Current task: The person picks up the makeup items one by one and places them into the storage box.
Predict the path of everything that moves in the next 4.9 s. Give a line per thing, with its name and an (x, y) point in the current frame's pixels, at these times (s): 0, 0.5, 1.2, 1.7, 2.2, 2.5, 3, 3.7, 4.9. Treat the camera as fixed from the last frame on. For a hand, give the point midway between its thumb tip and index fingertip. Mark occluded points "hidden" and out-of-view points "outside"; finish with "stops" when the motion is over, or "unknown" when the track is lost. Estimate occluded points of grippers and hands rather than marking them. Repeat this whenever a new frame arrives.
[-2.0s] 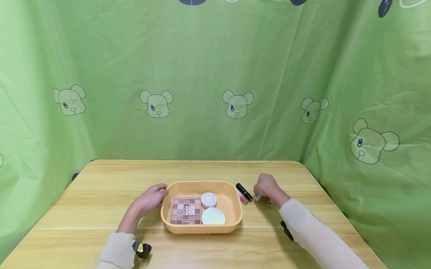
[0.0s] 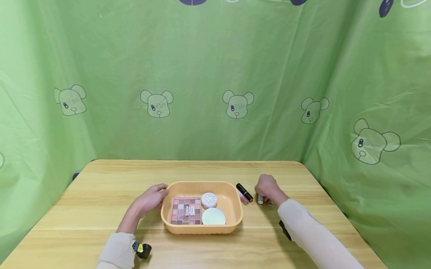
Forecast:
white cosmetic tube: (260, 195) (260, 195) (261, 195) (259, 192) (256, 187) (254, 186) (246, 184) (238, 184) (227, 194)
right hand: (271, 189) (271, 189) (271, 188) (270, 181) (268, 185) (265, 184) (257, 182) (249, 184) (238, 193)

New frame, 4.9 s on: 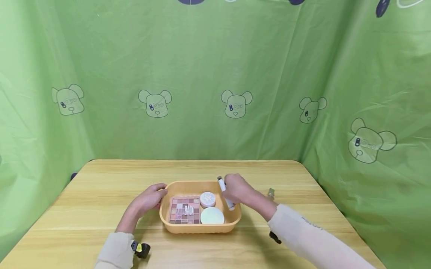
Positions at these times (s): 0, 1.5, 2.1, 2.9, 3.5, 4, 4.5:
white cosmetic tube: (226, 193) (224, 204) (224, 206) stops
right hand: (236, 192) (234, 202) (233, 204) (233, 205) (232, 204) (233, 203) (233, 191)

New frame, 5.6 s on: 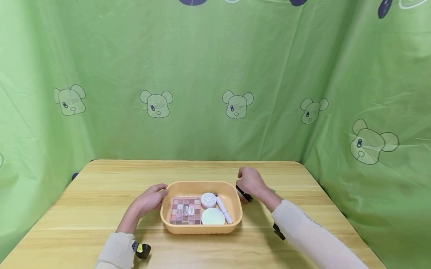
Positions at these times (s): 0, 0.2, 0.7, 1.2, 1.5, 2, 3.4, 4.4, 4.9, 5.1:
black cosmetic tube with gold band: (244, 193) (244, 193) (244, 193) (243, 192) (243, 192) (244, 191) (245, 191) (244, 187) (241, 184) (239, 184)
right hand: (250, 179) (252, 181) (254, 185) (254, 188) (254, 190) (255, 192) (256, 190) (256, 186) (253, 185) (251, 184)

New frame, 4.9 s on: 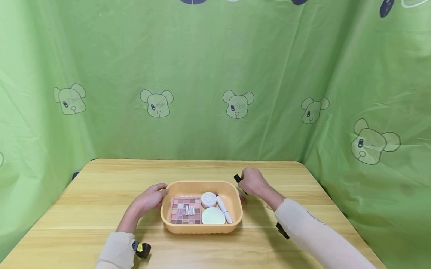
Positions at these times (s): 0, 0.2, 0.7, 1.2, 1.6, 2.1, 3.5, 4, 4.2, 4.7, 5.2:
black cosmetic tube with gold band: (242, 184) (239, 184) (233, 184) (229, 188) (226, 191) (224, 195) (225, 200) stops
right hand: (253, 184) (251, 184) (244, 185) (241, 189) (238, 193) (235, 196) (235, 197) stops

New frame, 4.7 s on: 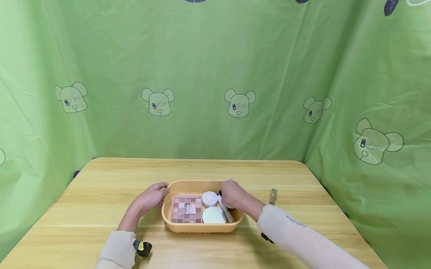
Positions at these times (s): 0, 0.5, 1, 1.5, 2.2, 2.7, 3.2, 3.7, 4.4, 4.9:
right hand: (236, 198) (235, 199) (235, 199) (235, 198) (233, 187) (238, 179) (248, 175) (253, 180) (255, 192) (255, 196)

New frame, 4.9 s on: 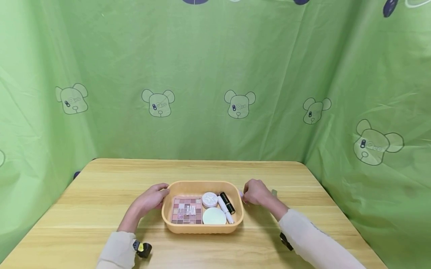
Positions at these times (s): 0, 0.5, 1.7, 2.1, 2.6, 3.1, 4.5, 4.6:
right hand: (255, 197) (258, 199) (263, 202) (257, 196) stops

